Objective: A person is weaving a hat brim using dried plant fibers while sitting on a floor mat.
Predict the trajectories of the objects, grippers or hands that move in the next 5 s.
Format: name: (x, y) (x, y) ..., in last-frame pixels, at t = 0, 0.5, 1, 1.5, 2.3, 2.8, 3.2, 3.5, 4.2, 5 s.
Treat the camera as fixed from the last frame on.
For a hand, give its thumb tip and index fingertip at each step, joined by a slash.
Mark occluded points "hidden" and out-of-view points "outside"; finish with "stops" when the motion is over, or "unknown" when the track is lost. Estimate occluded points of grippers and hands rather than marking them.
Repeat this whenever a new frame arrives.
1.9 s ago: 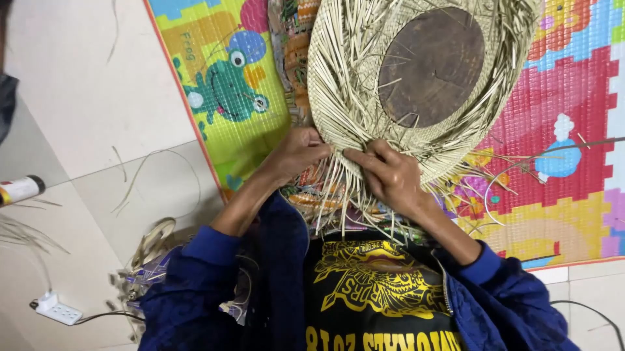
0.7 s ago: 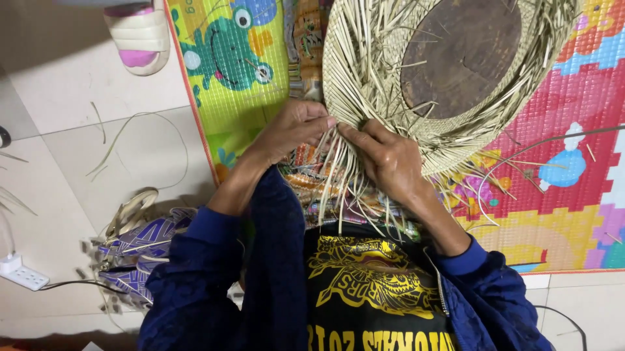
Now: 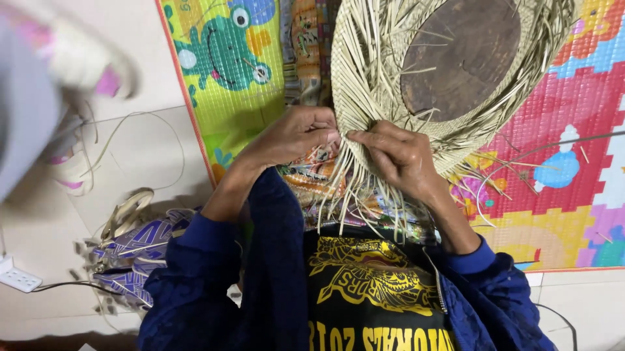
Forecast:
woven straw hat on a round wooden form: (451, 59) (437, 62) (435, 65) (436, 63) (429, 73) (437, 74) (445, 73) (451, 73) (455, 73) (445, 65)
small metal weaving pin: hidden (335, 118) (337, 118) (334, 121) (326, 121) (331, 124) (332, 124) (336, 124) (341, 124) (324, 124)
left hand: (333, 135)/(343, 136) (311, 116)/(318, 94) (324, 139)/(329, 117) (324, 132)/(327, 119) (314, 144)/(322, 131) (328, 150)/(327, 133) (325, 155)/(328, 141) (329, 137)/(334, 130) (338, 143)/(339, 134) (308, 140)/(310, 136)
right hand: (374, 142)/(351, 136) (357, 133)/(354, 127) (359, 133)/(356, 127) (354, 133)/(352, 127) (348, 134)/(344, 124) (351, 133)/(352, 123) (353, 135)/(354, 125) (356, 135)/(355, 127) (362, 134)/(360, 126) (358, 129)/(357, 125)

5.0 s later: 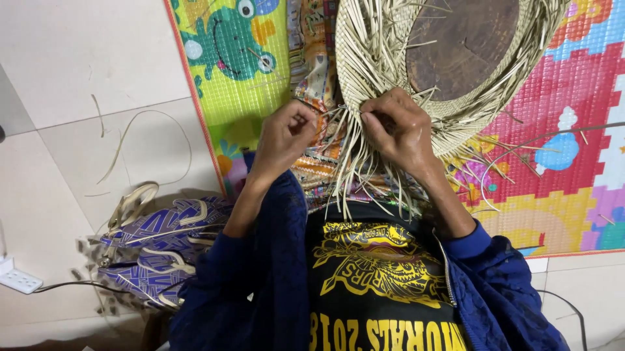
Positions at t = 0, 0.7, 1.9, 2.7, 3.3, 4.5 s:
woven straw hat on a round wooden form: (451, 47) (450, 36) (451, 39) (445, 25) (438, 27) (447, 40)
small metal weaving pin: (330, 111) (320, 102) (339, 104) hidden hidden hidden
left hand: (315, 127)/(316, 124) (309, 99)/(311, 96) (335, 105)/(332, 105) (338, 100)/(331, 84) (339, 98)/(330, 91) (331, 117)/(326, 119)
right hand: (365, 115)/(364, 111) (366, 112)/(361, 108) (350, 110)/(352, 107) (346, 105)/(344, 101) (343, 107)/(339, 100) (339, 93)/(342, 90)

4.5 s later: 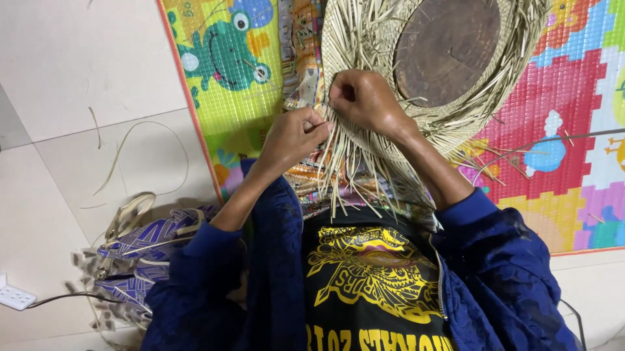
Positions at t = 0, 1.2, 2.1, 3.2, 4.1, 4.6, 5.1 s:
woven straw hat on a round wooden form: (436, 53) (442, 63) (438, 76) (432, 71) (451, 54) stops
small metal weaving pin: hidden (327, 116) hidden hidden (359, 114) hidden hidden
left hand: (327, 128)/(322, 130) (343, 139)/(343, 136) (344, 130)/(352, 128) (263, 126)/(250, 93) (352, 123)/(348, 117) (250, 98)/(274, 65) (341, 126)/(344, 113)
right hand: (335, 105)/(337, 102) (352, 120)/(362, 114) (369, 121)/(370, 126) (361, 123)/(363, 118) (384, 130)/(379, 119) (379, 124)/(372, 117) (375, 128)/(368, 118)

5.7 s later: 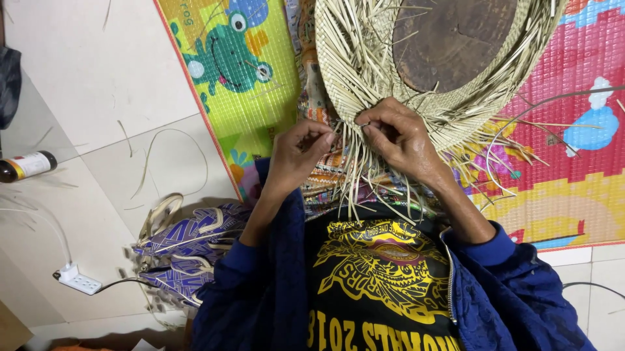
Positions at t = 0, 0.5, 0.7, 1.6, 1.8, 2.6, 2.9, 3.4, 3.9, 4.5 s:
left hand: (330, 138)/(332, 135) (331, 131)/(335, 124) (333, 131)/(336, 124) (332, 125)/(337, 121) (335, 126)/(335, 119) (338, 120)/(331, 115) (337, 118)/(335, 124) (335, 109)/(332, 123) (347, 155)/(353, 156) outside
right hand: (365, 130)/(358, 121) (366, 129)/(358, 120) (367, 129)/(358, 122) (366, 131)/(358, 124) (366, 134)/(363, 127) (380, 134)/(354, 119) (389, 136)/(356, 117) (435, 149)/(401, 130) (447, 127)/(441, 101) (374, 168)/(352, 149)

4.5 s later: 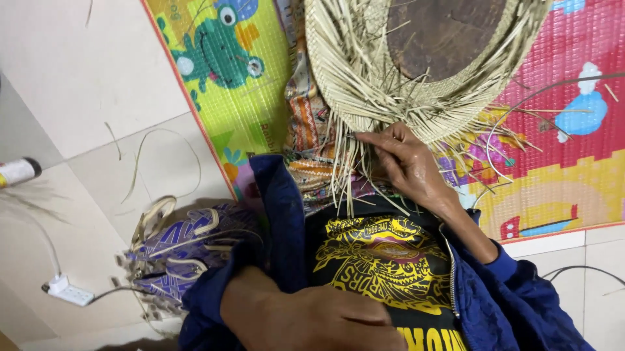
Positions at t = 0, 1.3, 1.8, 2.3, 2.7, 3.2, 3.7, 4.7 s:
left hand: outside (339, 117)/(339, 119) (338, 119)/(334, 125) (336, 120)/(334, 124) (334, 120)/(330, 124) (336, 121)/(335, 125) (331, 117)/(335, 125) (333, 124)/(334, 127)
right hand: (381, 156)/(359, 138) (379, 130)/(363, 122) (380, 125)/(363, 120) (383, 124)/(358, 119) (375, 123)/(356, 119) (375, 121)/(354, 121) (374, 123)/(344, 115) (372, 119)/(349, 120)

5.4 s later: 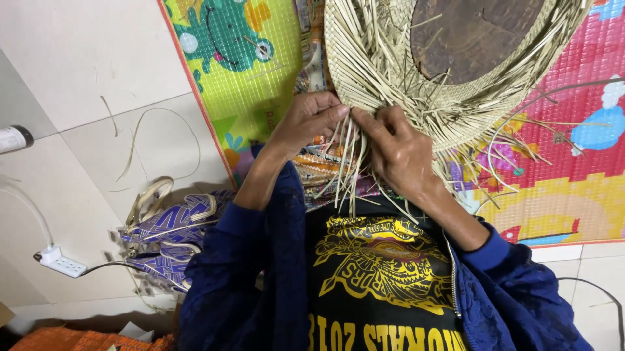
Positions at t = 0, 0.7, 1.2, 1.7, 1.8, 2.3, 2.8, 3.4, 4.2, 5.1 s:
woven straw hat on a round wooden form: (457, 37) (458, 32) (462, 20) (466, 22) (462, 25) (462, 25) (462, 24) (457, 29) (463, 29) (452, 31)
left hand: (344, 110)/(343, 117) (344, 115)/(348, 118) (345, 184)/(344, 184) (358, 121)/(365, 112) (357, 126)/(360, 117) (344, 108)/(344, 103) (348, 102)/(346, 104) (346, 99)/(338, 98) (362, 99)/(351, 105) (342, 91)/(333, 103)
right hand: (375, 125)/(353, 111) (383, 112)/(367, 107) (377, 106)/(372, 102) (380, 106)/(376, 103) (378, 105)/(374, 102) (380, 106)/(376, 103) (382, 106)/(375, 105) (389, 109)/(368, 103) (387, 118)/(367, 106) (415, 119)/(392, 108)

